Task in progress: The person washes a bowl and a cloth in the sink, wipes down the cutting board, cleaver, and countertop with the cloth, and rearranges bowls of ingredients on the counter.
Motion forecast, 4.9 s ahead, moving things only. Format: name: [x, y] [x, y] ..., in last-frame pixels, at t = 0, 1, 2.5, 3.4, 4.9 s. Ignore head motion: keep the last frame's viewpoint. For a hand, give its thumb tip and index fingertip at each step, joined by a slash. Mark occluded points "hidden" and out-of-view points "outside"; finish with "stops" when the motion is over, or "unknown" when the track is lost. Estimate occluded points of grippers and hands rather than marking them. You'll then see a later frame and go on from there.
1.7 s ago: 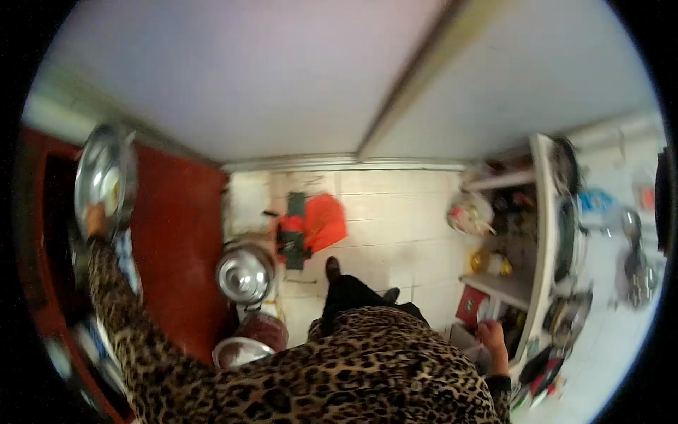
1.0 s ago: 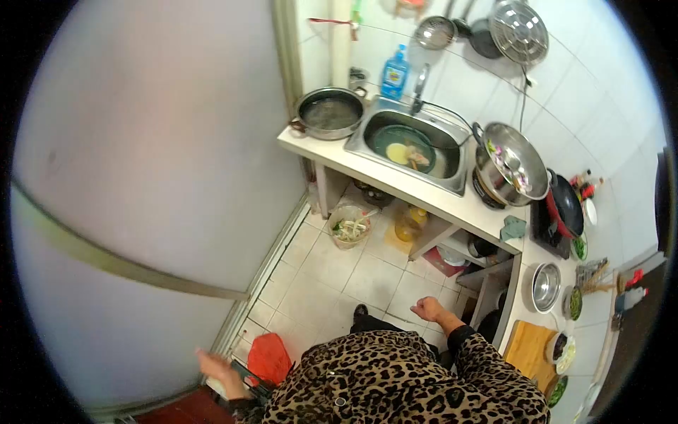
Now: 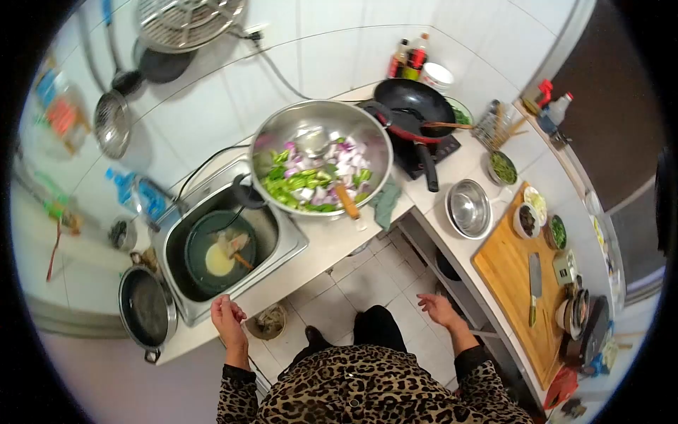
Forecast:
left hand: [224, 297]/[228, 299] [411, 199]/[411, 200] [407, 200]/[407, 201] [415, 168]/[417, 178] [421, 178]/[423, 183]
right hand: [427, 304]/[421, 298] [471, 153]/[461, 136] [469, 149]/[459, 137] [474, 133]/[471, 126] [473, 107]/[468, 107]

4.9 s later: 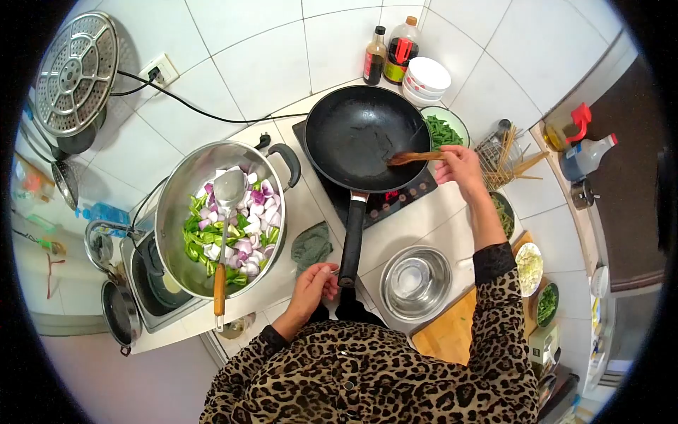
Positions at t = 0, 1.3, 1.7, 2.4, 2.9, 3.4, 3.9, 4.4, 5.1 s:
stainless steel bowl: [415, 282] [415, 282] [415, 282] [415, 282] [419, 282] [429, 276] stops
left hand: [326, 267]/[336, 267] [297, 277]/[304, 275] [293, 277]/[300, 275] [309, 270]/[316, 271] [323, 274]/[326, 274] [331, 274]/[334, 275] [330, 271]/[333, 270] [324, 271]/[328, 270] [286, 298]/[290, 298]
right hand: [446, 152]/[441, 149] [441, 151]/[434, 148] [448, 156]/[444, 156] [451, 308]/[441, 322] [433, 303]/[428, 311] [443, 298]/[439, 301] [453, 304]/[446, 311] [580, 170]/[579, 163] [580, 124]/[576, 131]

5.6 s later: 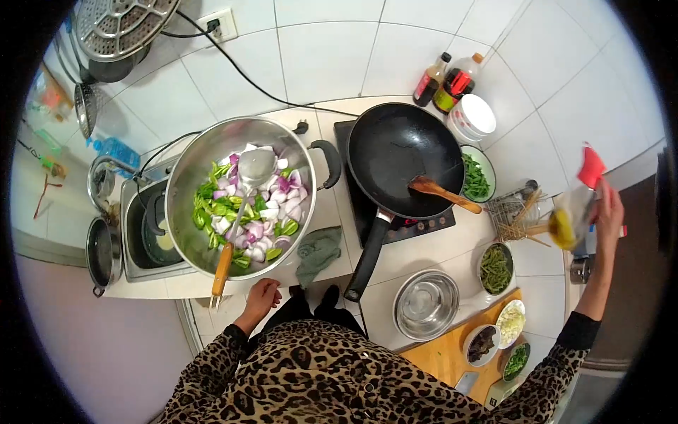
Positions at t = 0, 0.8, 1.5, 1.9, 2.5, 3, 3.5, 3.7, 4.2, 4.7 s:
oil dispenser with red top: [574, 201] [466, 183] [462, 148] [482, 136] [590, 208] [584, 207] [585, 205] [585, 203] [581, 218] [581, 218]
left hand: [275, 284]/[279, 286] [251, 285]/[257, 286] [246, 285]/[251, 291] [246, 279]/[252, 284] [267, 278]/[272, 279] [263, 294]/[268, 295] [266, 291]/[270, 292] [266, 292]/[270, 291] [247, 318]/[253, 317] [221, 337]/[225, 336]
right hand: [604, 184]/[597, 185] [447, 153]/[469, 154] [444, 114]/[469, 116] [507, 105]/[506, 127] [609, 213]/[600, 218] [597, 205]/[590, 212] [591, 206]/[591, 211] [594, 212]/[602, 216] [483, 215]/[477, 214] [428, 327]/[425, 321]

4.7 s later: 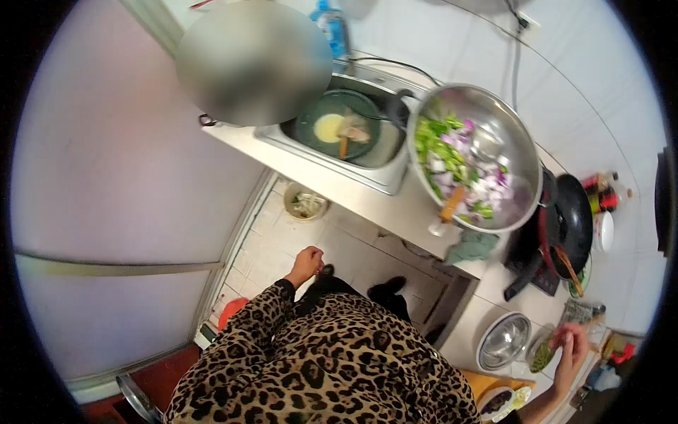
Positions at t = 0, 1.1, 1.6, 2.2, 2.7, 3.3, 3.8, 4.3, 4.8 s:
left hand: [321, 252]/[322, 254] [220, 275]/[221, 278] [222, 214]/[224, 216] [202, 126]/[211, 131] [203, 123]/[208, 129] [213, 133]/[218, 142] [294, 170]/[284, 165] [299, 185]/[282, 177] [271, 146]/[257, 158]
right hand: [571, 332]/[565, 330] [340, 366]/[338, 357] [317, 318]/[319, 316] [266, 236]/[266, 235] [291, 208]/[292, 209] [311, 263]/[313, 263] [254, 323]/[249, 321] [267, 323]/[265, 322] [292, 306]/[293, 308]

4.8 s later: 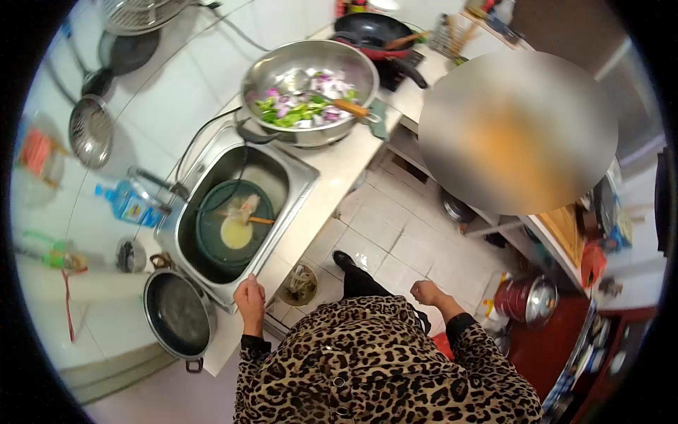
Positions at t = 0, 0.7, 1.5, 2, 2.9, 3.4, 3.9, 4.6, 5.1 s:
beige dishrag: [245, 209] [245, 209] [241, 215] [225, 221] [230, 218] [256, 219] [242, 223] [230, 232] [214, 249]
small white floral bowl: [236, 232] [236, 232] [236, 232] [236, 232] [236, 232] [235, 238] [233, 232] [207, 238] [196, 237]
pair of wooden chopsticks: [260, 220] [260, 220] [260, 220] [260, 220] [205, 252] [176, 254] stops
left hand: [250, 275]/[258, 294] [239, 326]/[243, 340] [230, 223]/[221, 219] [201, 220]/[201, 220] [235, 254]/[235, 250] [220, 249]/[220, 250] [224, 240]/[225, 242] [194, 239]/[198, 241] [180, 241]/[182, 242]
right hand: [411, 290]/[413, 290] [372, 156]/[371, 150] [405, 176]/[406, 162] [299, 219]/[291, 215] [203, 207]/[207, 207] [247, 232]/[235, 224] [239, 245]/[231, 243] [213, 253]/[207, 250] [205, 257]/[194, 254]

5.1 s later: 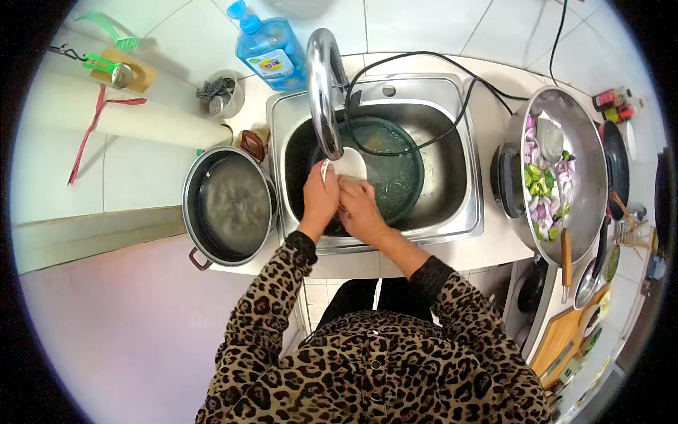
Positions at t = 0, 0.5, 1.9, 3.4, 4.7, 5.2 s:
beige dishrag: [351, 189] [382, 185] [382, 198] [382, 198] [382, 198] hidden
small white floral bowl: [346, 167] [337, 175] [334, 177] [350, 197] [335, 208] [310, 269]
grey-green cloth: hidden hidden hidden hidden [439, 281] [304, 270]
left hand: [331, 167]/[327, 161] [326, 175]/[318, 148] [317, 179]/[311, 158] [354, 196]/[373, 183] [319, 205]/[317, 186] [283, 260]/[298, 242]
right hand: [345, 206]/[337, 194] [377, 203]/[365, 184] [353, 201]/[358, 164] [456, 242]/[453, 233] [456, 281]/[457, 265] [308, 289]/[319, 278]

